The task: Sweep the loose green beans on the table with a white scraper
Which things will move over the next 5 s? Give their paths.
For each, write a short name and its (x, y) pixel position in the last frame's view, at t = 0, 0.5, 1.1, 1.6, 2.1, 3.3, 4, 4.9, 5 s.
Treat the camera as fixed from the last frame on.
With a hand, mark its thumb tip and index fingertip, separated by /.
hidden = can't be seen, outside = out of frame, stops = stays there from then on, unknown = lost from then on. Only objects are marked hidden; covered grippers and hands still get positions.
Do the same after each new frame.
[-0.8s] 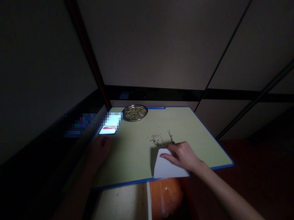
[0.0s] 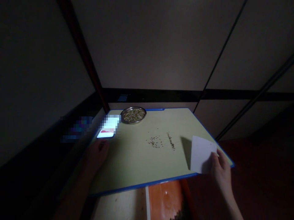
white plastic scraper: (203, 155) (193, 150) (175, 139) (184, 137) (189, 137) (181, 139) (172, 138) (193, 135) (190, 138)
right hand: (213, 153)/(212, 150) (200, 146)/(200, 141) (180, 133)/(180, 128) (190, 130)/(190, 127) (193, 130)/(193, 130) (186, 131)/(185, 129) (178, 132)/(177, 128) (198, 127)/(196, 127) (194, 131)/(192, 133)

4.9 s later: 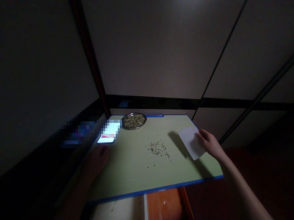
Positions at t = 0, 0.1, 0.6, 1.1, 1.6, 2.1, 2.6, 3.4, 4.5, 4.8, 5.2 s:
white plastic scraper: (192, 142) (188, 145) (159, 163) (156, 144) (165, 128) (179, 134) (184, 145) (177, 146) (138, 147) (125, 148) (127, 147)
right hand: (196, 134)/(195, 134) (193, 138)/(191, 140) (159, 153)/(158, 154) (157, 137)/(154, 137) (166, 122)/(164, 122) (187, 137)/(182, 136) (194, 150)/(189, 149) (184, 153)/(180, 148) (122, 162)/(119, 157) (125, 159)/(125, 155) (130, 142)/(134, 143)

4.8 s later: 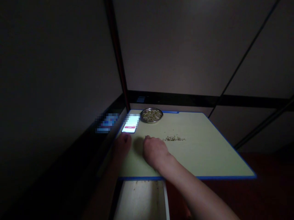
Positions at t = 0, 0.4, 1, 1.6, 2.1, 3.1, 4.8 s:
white plastic scraper: (147, 137) (149, 136) (145, 124) (148, 137) (149, 156) (148, 175) hidden
left hand: (130, 135)/(130, 138) (132, 135)/(133, 133) (137, 127)/(138, 128) (138, 141)/(145, 139) (140, 160)/(146, 157) (141, 176)/(143, 183) unknown
right hand: (148, 146)/(147, 143) (152, 132)/(154, 133) (164, 128)/(162, 119) (211, 157)/(208, 154) stops

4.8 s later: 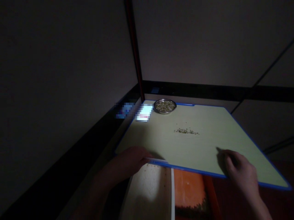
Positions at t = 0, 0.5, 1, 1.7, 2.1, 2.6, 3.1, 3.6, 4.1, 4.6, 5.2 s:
white plastic scraper: hidden (156, 155) (185, 148) (192, 129) (196, 130) (218, 116) (196, 135) (214, 133) (200, 128) (195, 124) (209, 132)
loose green beans: (186, 131) (186, 131) (186, 131) (180, 130) (179, 130) (187, 130) (181, 130) (187, 132) (181, 126) (187, 123) (187, 123)
right hand: (226, 158)/(224, 154) (227, 157)/(224, 154) (191, 151)/(186, 141) (197, 128)/(198, 115) (202, 129)/(204, 118) (225, 119)/(222, 116) (210, 143)/(198, 135) (219, 132)/(221, 136) (202, 125)/(201, 126) (203, 128)/(197, 126) (213, 129)/(211, 128)

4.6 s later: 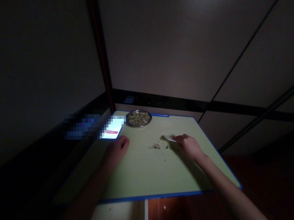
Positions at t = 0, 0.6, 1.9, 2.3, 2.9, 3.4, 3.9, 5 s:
white plastic scraper: (170, 139) (184, 148) (183, 150) (176, 139) (174, 154) (171, 143) (184, 155) (181, 185)
loose green beans: (161, 147) (161, 147) (161, 147) (161, 147) (156, 147) (154, 146) (163, 147) (163, 147)
right hand: (178, 142)/(173, 140) (187, 144)/(185, 143) (183, 146)/(180, 146) (175, 136)/(175, 136) (174, 149)/(173, 150) (172, 138)/(171, 138) (193, 163)/(186, 159) (188, 183)/(191, 188)

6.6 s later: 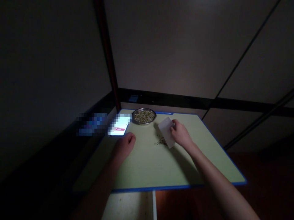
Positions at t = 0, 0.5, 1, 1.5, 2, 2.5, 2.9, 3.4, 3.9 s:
white plastic scraper: (167, 132) (170, 138) (191, 135) (175, 137) (191, 135) (186, 136) (188, 138) (214, 131) (203, 132)
loose green beans: (161, 142) (159, 143) (172, 142) (169, 146) (173, 142) stops
right hand: (171, 128)/(171, 124) (175, 132)/(176, 134) (196, 130)/(196, 133) (180, 131)/(181, 134) (197, 130)/(196, 131) (192, 132)/(191, 131) (194, 135)/(193, 135) (221, 127)/(218, 128) (206, 139)/(204, 133)

